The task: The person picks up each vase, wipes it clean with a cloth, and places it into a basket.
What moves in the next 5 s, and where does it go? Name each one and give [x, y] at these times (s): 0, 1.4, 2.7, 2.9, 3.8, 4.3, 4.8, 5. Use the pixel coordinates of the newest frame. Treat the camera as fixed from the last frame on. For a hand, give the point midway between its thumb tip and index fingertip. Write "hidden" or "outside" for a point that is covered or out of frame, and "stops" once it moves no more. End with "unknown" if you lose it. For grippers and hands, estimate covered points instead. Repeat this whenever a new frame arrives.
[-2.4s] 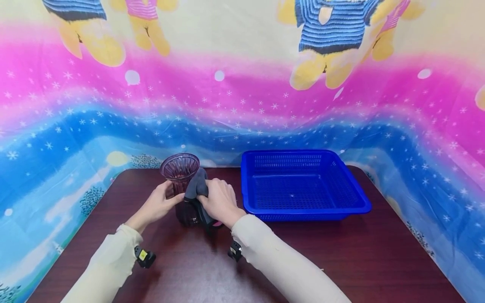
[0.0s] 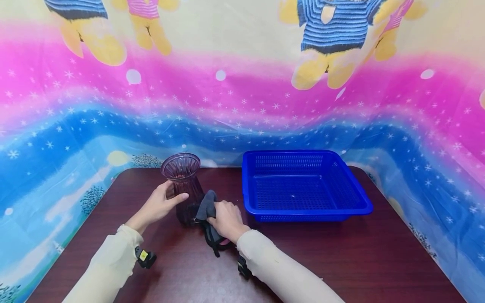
dark gray cloth: [208, 217] [206, 211] [200, 196] [201, 197] [207, 214] [210, 218] stops
right hand: [212, 218] [209, 210] [201, 194] [202, 195] [209, 212] [213, 218] stops

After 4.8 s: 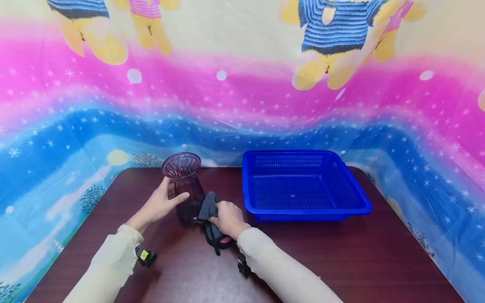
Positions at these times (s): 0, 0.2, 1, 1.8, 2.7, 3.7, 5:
dark gray cloth: [211, 218] [210, 218] [210, 218] [210, 218] [206, 210] [200, 195] [206, 211]
right hand: [213, 219] [214, 218] [213, 217] [213, 217] [208, 209] [201, 194] [209, 211]

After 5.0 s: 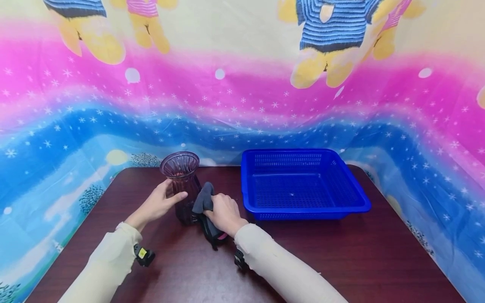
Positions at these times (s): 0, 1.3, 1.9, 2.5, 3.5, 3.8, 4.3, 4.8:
dark gray cloth: [205, 210] [208, 215] [202, 204] [197, 194] [202, 204] [203, 207] [206, 214] [208, 217]
right hand: [208, 211] [211, 215] [204, 204] [199, 194] [204, 202] [206, 206] [210, 213] [212, 216]

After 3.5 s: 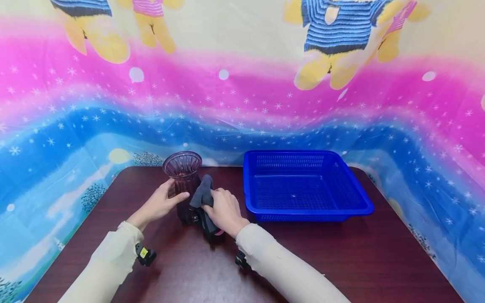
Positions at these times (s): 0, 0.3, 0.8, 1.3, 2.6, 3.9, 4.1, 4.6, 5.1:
dark gray cloth: [204, 204] [205, 207] [208, 214] [210, 217] [203, 200] [203, 202] [204, 204] [207, 210] [209, 215]
right hand: [206, 202] [207, 206] [212, 214] [214, 217] [206, 200] [206, 200] [207, 202] [210, 209] [213, 215]

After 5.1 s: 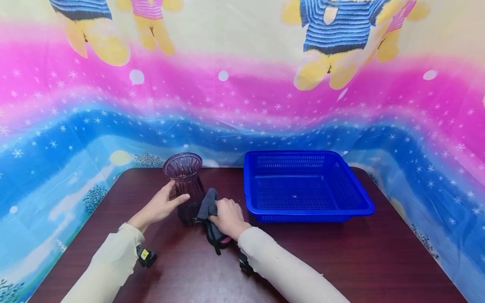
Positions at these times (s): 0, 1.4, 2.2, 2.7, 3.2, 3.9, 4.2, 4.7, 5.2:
dark gray cloth: [210, 216] [206, 208] [201, 195] [203, 199] [206, 207] [211, 217] stops
right hand: [214, 216] [209, 207] [204, 195] [205, 198] [209, 206] [215, 217] stops

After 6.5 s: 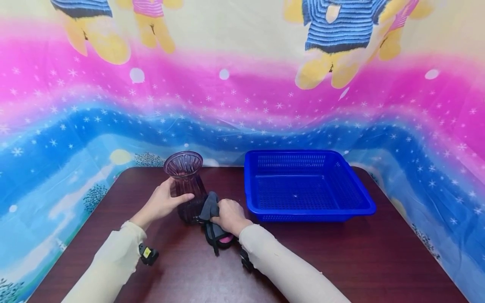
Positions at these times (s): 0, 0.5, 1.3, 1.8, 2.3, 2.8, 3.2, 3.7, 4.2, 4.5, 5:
dark gray cloth: [212, 218] [212, 218] [212, 218] [211, 218] [210, 215] [206, 200] [203, 194] [204, 194] [207, 202] [209, 208] [212, 214]
right hand: [216, 218] [216, 218] [216, 217] [215, 217] [212, 212] [207, 197] [205, 188] [204, 190] [207, 200] [210, 206] [214, 214]

